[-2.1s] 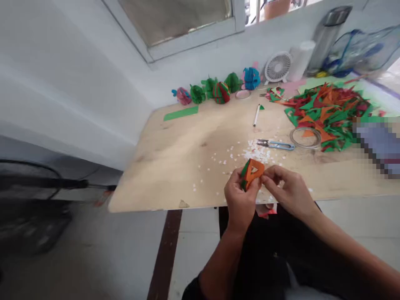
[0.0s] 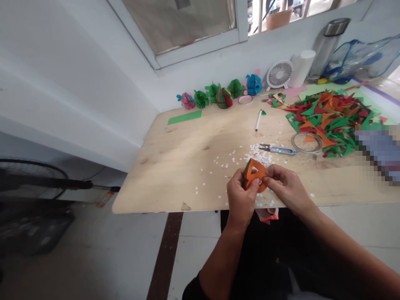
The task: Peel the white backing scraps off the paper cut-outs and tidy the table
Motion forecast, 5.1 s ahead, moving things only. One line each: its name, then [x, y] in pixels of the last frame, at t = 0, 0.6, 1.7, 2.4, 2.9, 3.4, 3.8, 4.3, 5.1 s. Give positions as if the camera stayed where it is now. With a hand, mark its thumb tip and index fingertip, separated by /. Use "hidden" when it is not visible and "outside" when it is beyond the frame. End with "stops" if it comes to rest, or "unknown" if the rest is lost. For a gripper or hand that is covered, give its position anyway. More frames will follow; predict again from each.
orange and green folded paper cut-out: [255, 174] [256, 176] [260, 174] [268, 172] [264, 175] [262, 177] [263, 184] [265, 191] [269, 194]
left hand: [260, 179]/[257, 173] [261, 180]/[256, 172] [270, 180]/[262, 167] [266, 177]/[267, 168] [270, 180]/[265, 170] [268, 179]/[265, 174] [263, 173]/[261, 172] [261, 171]/[259, 174] [258, 178]/[257, 173]
right hand: [263, 178]/[267, 183] [272, 175]/[267, 176] [265, 176]/[263, 176] [270, 171]/[267, 174] [268, 175]/[263, 176] [268, 176]/[264, 184] [265, 180]/[263, 189] [265, 180]/[263, 188] [267, 179]/[263, 185]

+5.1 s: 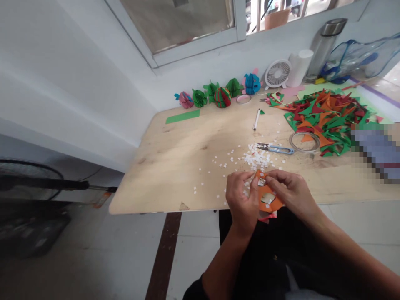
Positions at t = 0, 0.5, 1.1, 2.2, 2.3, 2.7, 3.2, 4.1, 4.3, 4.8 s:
orange and green folded paper cut-out: [267, 193] [269, 198] [269, 198] [268, 188] [268, 187] [266, 184] [257, 175] [259, 173] stops
left hand: [257, 177]/[256, 172] [261, 178]/[264, 178] [261, 179]/[263, 178] [233, 173]/[235, 168] [233, 172]/[234, 167] [262, 179]/[257, 169] [249, 175]/[241, 162] [263, 179]/[267, 180] stops
right hand: [266, 178]/[262, 184] [266, 181]/[258, 181] [268, 182]/[260, 186] [269, 175]/[265, 180] [268, 175]/[265, 180] [265, 171]/[259, 173] [264, 180]/[261, 184] stops

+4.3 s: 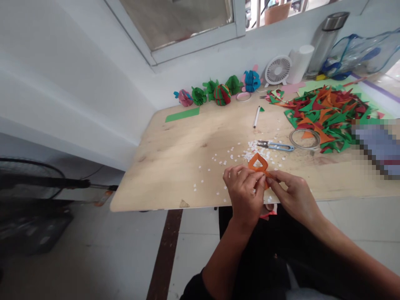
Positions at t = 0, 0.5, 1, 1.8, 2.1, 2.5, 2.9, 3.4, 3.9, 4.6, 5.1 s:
orange and green folded paper cut-out: [259, 168] [259, 167] [259, 170] [260, 173] [259, 172] [261, 170] [261, 166] [264, 164] [267, 162] [266, 162] [260, 168]
left hand: [263, 176]/[266, 177] [262, 178]/[267, 178] [250, 173]/[253, 173] [258, 174]/[256, 167] [254, 175]/[249, 165] [259, 178]/[244, 161] [258, 175]/[243, 160] [256, 179]/[256, 172] [260, 178]/[264, 177] [243, 176]/[243, 176] [266, 174]/[253, 156]
right hand: [267, 179]/[262, 183] [268, 180]/[262, 181] [268, 177]/[264, 182] [265, 177]/[260, 177] [269, 176]/[262, 174] [266, 176]/[261, 172] [261, 181]/[261, 181] [264, 175]/[263, 178] [265, 176]/[263, 179] [268, 174]/[268, 180] [260, 184]/[262, 188]

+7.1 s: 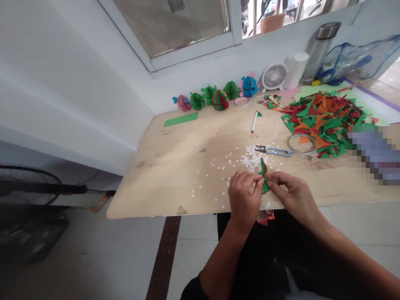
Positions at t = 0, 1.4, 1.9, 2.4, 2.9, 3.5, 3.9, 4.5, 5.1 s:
orange and green folded paper cut-out: [264, 176] [265, 186] [263, 182] [256, 178] stops
left hand: [262, 179]/[267, 182] [260, 182]/[263, 186] [256, 181]/[258, 175] [259, 180]/[256, 179] [260, 181]/[256, 175] [259, 182]/[255, 175] [261, 184]/[256, 177] [258, 182]/[253, 176] [258, 183]/[256, 176]
right hand: [266, 182]/[263, 184] [265, 187]/[263, 188] [267, 186]/[265, 186] [271, 180]/[270, 179] [263, 182]/[264, 189] stops

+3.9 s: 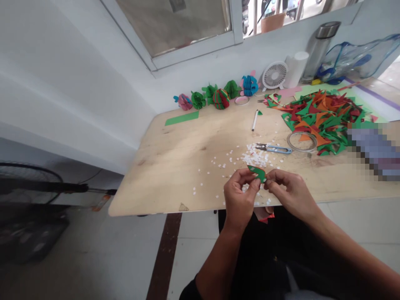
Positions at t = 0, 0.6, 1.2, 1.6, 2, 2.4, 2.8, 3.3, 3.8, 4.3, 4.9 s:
orange and green folded paper cut-out: [258, 174] [254, 173] [257, 172] [258, 173] [257, 172] [255, 172] [255, 172] [252, 177] [254, 178] [265, 187] [266, 194]
left hand: [262, 180]/[257, 174] [258, 178]/[253, 172] [258, 178]/[257, 172] [259, 179]/[258, 172] [258, 178]/[256, 172] [255, 178]/[253, 171] [255, 180]/[254, 173] [251, 177]/[247, 172] [253, 179]/[248, 173] [262, 184]/[260, 176] [257, 179]/[257, 180]
right hand: [266, 182]/[265, 188] [267, 182]/[265, 187] [265, 182]/[264, 186] [266, 183]/[265, 188] [264, 182]/[263, 187] [262, 182]/[262, 186] [262, 181]/[262, 188] [268, 179]/[271, 188] [269, 177]/[273, 182] [261, 178]/[263, 181] [260, 180]/[259, 184]

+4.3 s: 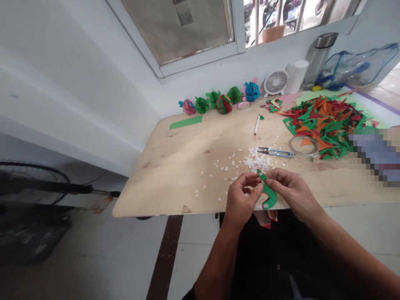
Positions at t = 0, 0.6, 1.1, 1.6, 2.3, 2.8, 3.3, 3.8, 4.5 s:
orange and green folded paper cut-out: [267, 189] [268, 196] [268, 194] [269, 197] [269, 196] [263, 191] [261, 182] stops
left hand: [264, 186]/[262, 178] [259, 181]/[260, 182] [257, 184]/[261, 182] [258, 183]/[261, 185] [255, 179]/[256, 176] [255, 180]/[255, 181] [259, 182]/[261, 182] stops

